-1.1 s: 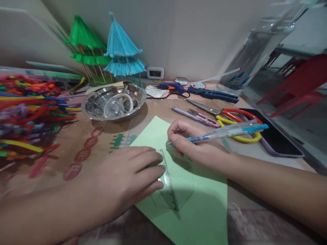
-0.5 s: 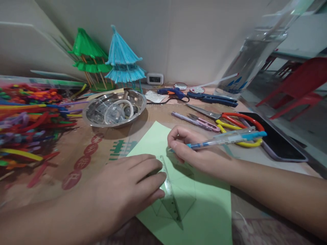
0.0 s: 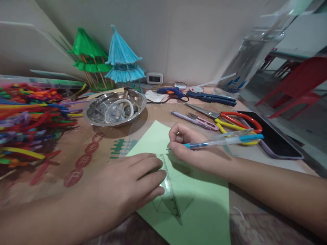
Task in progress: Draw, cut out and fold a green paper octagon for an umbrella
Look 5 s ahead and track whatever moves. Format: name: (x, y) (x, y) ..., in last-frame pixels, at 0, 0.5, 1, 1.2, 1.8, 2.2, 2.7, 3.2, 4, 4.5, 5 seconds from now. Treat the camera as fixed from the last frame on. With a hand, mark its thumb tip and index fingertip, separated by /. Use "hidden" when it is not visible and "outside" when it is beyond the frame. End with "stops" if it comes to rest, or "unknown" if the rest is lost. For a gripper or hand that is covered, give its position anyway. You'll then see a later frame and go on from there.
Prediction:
blue and clear pen: (217, 142) (217, 142) (216, 142) (217, 143) (217, 143) (218, 144) (209, 135) (208, 136) (205, 141) (203, 142) (203, 142)
right hand: (169, 146)/(172, 144) (168, 148)/(172, 144) (167, 148)/(172, 144) (168, 148)/(172, 145) (168, 149)/(172, 146) (166, 149)/(173, 146) (163, 135)/(176, 140) (163, 135)/(175, 140) (166, 147)/(178, 149) stops

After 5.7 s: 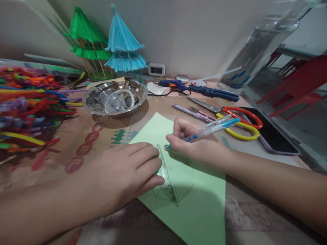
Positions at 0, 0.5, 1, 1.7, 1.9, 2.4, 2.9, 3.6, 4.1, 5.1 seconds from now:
light green paper sheet: (180, 181) (180, 181) (180, 181) (180, 181) (180, 182) (182, 174) (185, 171) (185, 171) (184, 172) (182, 181)
clear plastic triangle ruler: (163, 176) (163, 175) (163, 175) (164, 185) (163, 185) (163, 176) (154, 169) (162, 169) stops
blue and clear pen: (203, 133) (203, 133) (202, 132) (182, 136) (179, 126) (190, 120) (222, 137) (223, 138) (220, 135) (207, 125)
left hand: (164, 179)/(158, 168) (165, 178)/(158, 168) (165, 178)/(157, 168) (167, 188)/(162, 178) (166, 187)/(161, 178) (162, 176)/(154, 170) (158, 170)/(148, 169) (159, 172)/(159, 155) (161, 169)/(155, 165) (161, 172)/(160, 163)
right hand: (163, 140)/(177, 141) (163, 141)/(177, 141) (162, 140)/(176, 139) (166, 136)/(164, 123) (164, 131)/(162, 119) (170, 124)/(173, 114) (200, 129)/(202, 120) (198, 129)/(200, 120) (197, 132)/(199, 121) (169, 117)/(166, 132)

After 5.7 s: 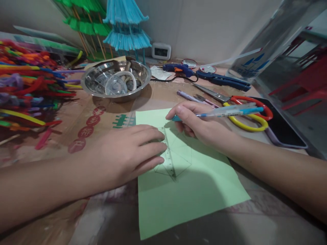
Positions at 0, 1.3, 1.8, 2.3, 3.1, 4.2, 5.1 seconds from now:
left hand: (161, 160)/(164, 151) (163, 158)/(164, 151) (162, 158)/(164, 151) (162, 158)/(164, 151) (162, 155)/(162, 153) (164, 152)/(161, 154) (163, 152)/(163, 153)
right hand: (172, 105)/(167, 120) (172, 103)/(169, 117) (171, 105)/(169, 119) (170, 107)/(168, 119) (169, 107)/(169, 120) (171, 107)/(171, 119) (171, 112)/(176, 117)

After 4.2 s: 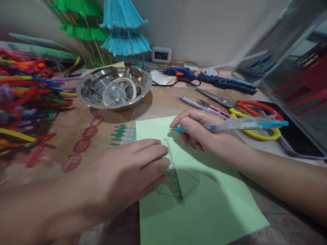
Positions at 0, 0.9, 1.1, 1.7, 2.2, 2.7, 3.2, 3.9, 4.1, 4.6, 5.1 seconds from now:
clear plastic triangle ruler: (169, 172) (170, 171) (170, 171) (170, 173) (170, 173) (170, 173) (170, 174) (170, 174) (170, 173) (166, 171) (161, 171)
blue and clear pen: (229, 127) (229, 127) (229, 128) (229, 131) (226, 129) (226, 129) (218, 128) (217, 127) (218, 128) (217, 128) (215, 126)
left hand: (169, 171)/(164, 168) (167, 171)/(166, 168) (166, 172)/(167, 168) (165, 174)/(169, 167) (165, 177)/(168, 166) (166, 177)/(167, 165) (167, 178)/(169, 166) (168, 179)/(169, 166) (168, 180)/(167, 167) (167, 176)/(164, 163) (165, 169)/(160, 161)
right hand: (175, 119)/(174, 131) (175, 123)/(181, 128) (175, 125)/(182, 128) (168, 137)/(188, 137) (171, 136)/(190, 139) (171, 135)/(188, 137) (172, 132)/(185, 136) stops

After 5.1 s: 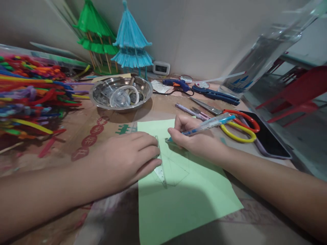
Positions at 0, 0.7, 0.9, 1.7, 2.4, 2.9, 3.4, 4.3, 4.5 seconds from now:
light green paper sheet: (182, 176) (182, 176) (182, 176) (181, 176) (179, 176) (177, 181) stops
clear plastic triangle ruler: (158, 163) (158, 162) (157, 163) (156, 145) (157, 161) stops
blue and clear pen: (202, 127) (206, 123) (220, 114) (215, 123) (212, 129) (230, 129) (219, 121) (222, 119) (213, 121)
left hand: (161, 161)/(156, 156) (161, 160)/(157, 157) (161, 161)/(157, 156) (161, 158)/(162, 139) (161, 171)/(159, 152) (162, 170)/(156, 151) (162, 168)/(158, 152) stops
right hand: (166, 132)/(178, 136) (170, 120)/(182, 126) (184, 108)/(182, 112) unknown

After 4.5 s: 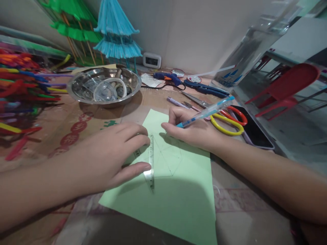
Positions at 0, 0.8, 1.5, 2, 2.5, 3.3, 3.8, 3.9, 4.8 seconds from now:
light green paper sheet: (166, 176) (166, 176) (166, 176) (166, 176) (170, 178) (170, 179) (164, 170) (166, 169) (169, 173)
clear plastic triangle ruler: (146, 159) (147, 160) (153, 163) (154, 162) (154, 162) (156, 162) (148, 152) (149, 152) (157, 165)
blue and clear pen: (202, 114) (201, 113) (204, 111) (177, 132) (171, 138) (170, 145) (179, 132) (181, 132) (189, 136)
left hand: (150, 164)/(146, 149) (151, 165)/(146, 149) (152, 173)/(153, 150) (149, 168)/(154, 154) (153, 167)/(153, 155) (155, 165)/(155, 156) (149, 159)/(152, 149) (149, 159)/(152, 149) (150, 160)/(153, 152)
right hand: (161, 128)/(174, 128) (162, 127)/(175, 128) (161, 120)/(172, 125) (167, 122)/(170, 114) (162, 127)/(162, 121) (161, 131)/(160, 126) (174, 120)/(178, 115) (176, 120)/(180, 115) (180, 124)/(180, 122)

